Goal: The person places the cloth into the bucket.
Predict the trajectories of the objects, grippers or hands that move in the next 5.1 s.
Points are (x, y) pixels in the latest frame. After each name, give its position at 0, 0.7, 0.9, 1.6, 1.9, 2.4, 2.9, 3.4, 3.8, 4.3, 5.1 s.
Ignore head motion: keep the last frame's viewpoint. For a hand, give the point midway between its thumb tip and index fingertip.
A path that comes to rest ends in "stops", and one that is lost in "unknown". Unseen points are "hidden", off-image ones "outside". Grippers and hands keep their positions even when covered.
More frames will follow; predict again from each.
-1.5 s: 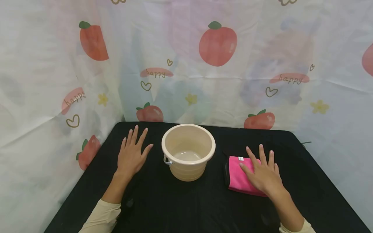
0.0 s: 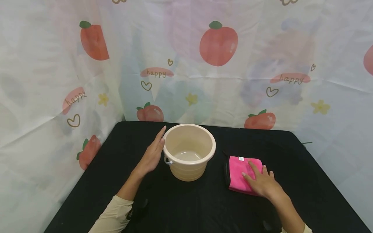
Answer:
folded pink cloth: (245, 175) (245, 175) (245, 175) (244, 175) (243, 175) (243, 174) (243, 175) (243, 171) (244, 169) (252, 164) (256, 157)
right hand: (252, 168) (254, 172) (254, 172) (255, 167) (254, 167) (253, 168) (252, 169) (252, 164) (253, 160) (262, 155) (267, 146)

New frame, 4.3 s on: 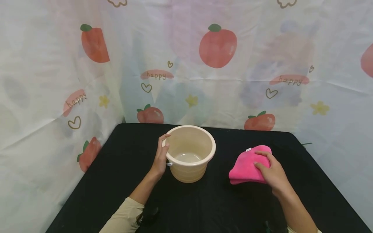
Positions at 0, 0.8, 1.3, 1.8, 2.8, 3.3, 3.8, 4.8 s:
folded pink cloth: (252, 165) (256, 158) (257, 153) (256, 151) (253, 145) (247, 140) (242, 136) (222, 136)
right hand: (261, 156) (267, 147) (270, 143) (270, 142) (268, 135) (262, 132) (258, 128) (237, 127)

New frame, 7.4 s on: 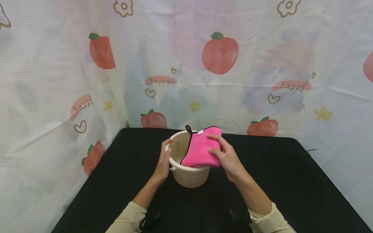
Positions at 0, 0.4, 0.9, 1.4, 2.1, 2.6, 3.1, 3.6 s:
folded pink cloth: (202, 149) (202, 149) (201, 150) (200, 150) (200, 152) (200, 152) (194, 157) (189, 157)
right hand: (215, 142) (213, 143) (213, 144) (211, 145) (208, 149) stops

